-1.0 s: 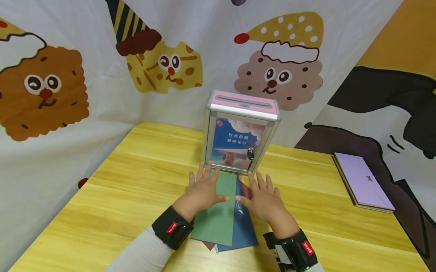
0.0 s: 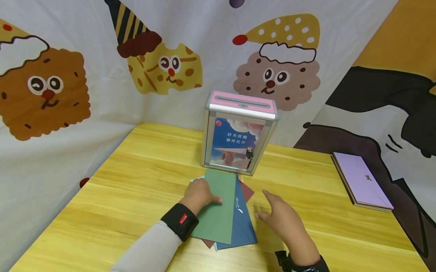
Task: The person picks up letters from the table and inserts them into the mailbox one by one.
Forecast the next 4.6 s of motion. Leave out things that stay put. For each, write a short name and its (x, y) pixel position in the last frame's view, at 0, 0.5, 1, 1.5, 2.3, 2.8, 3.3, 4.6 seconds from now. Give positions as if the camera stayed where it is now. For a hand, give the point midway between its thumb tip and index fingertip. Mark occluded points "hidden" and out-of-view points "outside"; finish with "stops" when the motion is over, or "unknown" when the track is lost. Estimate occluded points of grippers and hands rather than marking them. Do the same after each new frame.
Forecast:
green envelope: (217, 205) (217, 205) (216, 204) (222, 194) (255, 130) (258, 111) (251, 87) (249, 89)
left hand: (215, 197) (214, 199) (210, 194) (208, 189) (228, 130) (225, 100) (230, 84) (230, 92)
right hand: (262, 204) (261, 201) (262, 200) (260, 197) (271, 136) (273, 106) (269, 92) (271, 95)

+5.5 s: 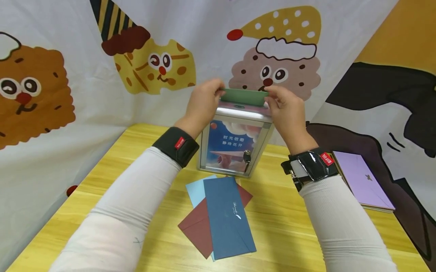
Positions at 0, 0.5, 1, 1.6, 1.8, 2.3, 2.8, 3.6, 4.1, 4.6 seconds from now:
dark blue envelope: (228, 216) (228, 216) (228, 216) (228, 216) (228, 216) (218, 215) (214, 210) (231, 171) (246, 127) (257, 97)
left hand: (227, 90) (224, 109) (227, 100) (212, 184) (214, 191) (213, 192) (208, 184) (210, 155) (225, 118) (233, 91)
right hand: (268, 93) (265, 102) (267, 103) (268, 167) (264, 175) (260, 178) (259, 187) (257, 201) (267, 150) (269, 100)

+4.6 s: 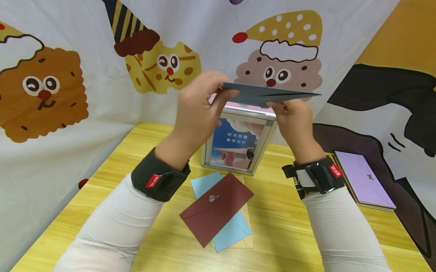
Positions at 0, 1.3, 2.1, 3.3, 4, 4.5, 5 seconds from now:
dark blue envelope: (260, 94) (252, 84) (250, 90) (248, 98) hidden hidden hidden
left hand: (238, 89) (236, 81) (233, 91) (237, 93) (233, 98) (235, 97) (234, 141)
right hand: (272, 98) (265, 100) (275, 92) (267, 97) (265, 102) (267, 103) (273, 151)

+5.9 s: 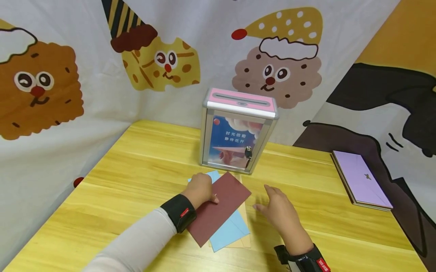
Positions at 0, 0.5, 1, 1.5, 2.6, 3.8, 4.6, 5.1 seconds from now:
maroon envelope: (217, 207) (216, 206) (212, 206) (221, 199) (267, 126) (256, 78) (250, 82) (251, 87)
left hand: (215, 199) (212, 199) (204, 194) (210, 188) (233, 117) (233, 82) (233, 85) (234, 89)
right hand: (264, 197) (265, 200) (266, 201) (256, 206) (282, 121) (270, 87) (266, 95) (277, 89)

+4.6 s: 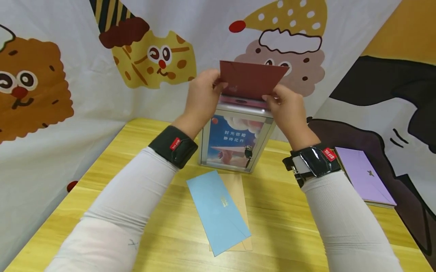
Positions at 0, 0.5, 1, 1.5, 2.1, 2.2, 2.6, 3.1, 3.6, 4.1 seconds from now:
maroon envelope: (250, 79) (251, 84) (250, 89) (248, 93) (246, 96) hidden hidden hidden hidden hidden
left hand: (231, 82) (233, 86) (235, 79) (235, 85) (232, 93) (231, 93) (229, 91) (220, 120) (203, 182) (200, 191)
right hand: (267, 92) (279, 85) (275, 93) (271, 87) (266, 97) (267, 97) (269, 97) (289, 134) (276, 183) (262, 198)

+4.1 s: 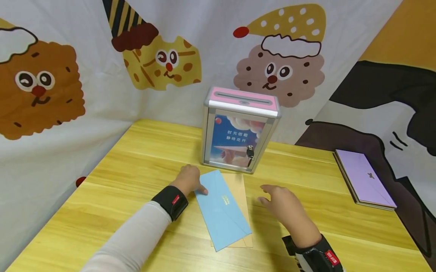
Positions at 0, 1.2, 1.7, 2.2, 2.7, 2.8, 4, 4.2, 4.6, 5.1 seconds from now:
light blue envelope: (222, 209) (220, 201) (231, 192) (253, 163) (261, 125) (262, 119) (258, 76) (256, 79) (254, 82) (250, 86)
left hand: (203, 189) (199, 168) (215, 161) (231, 166) (233, 132) (234, 124) (234, 85) (232, 88) (231, 93) (234, 82)
right hand: (263, 196) (257, 198) (257, 209) (271, 180) (282, 132) (282, 125) (272, 92) (271, 93) (274, 87) (272, 96)

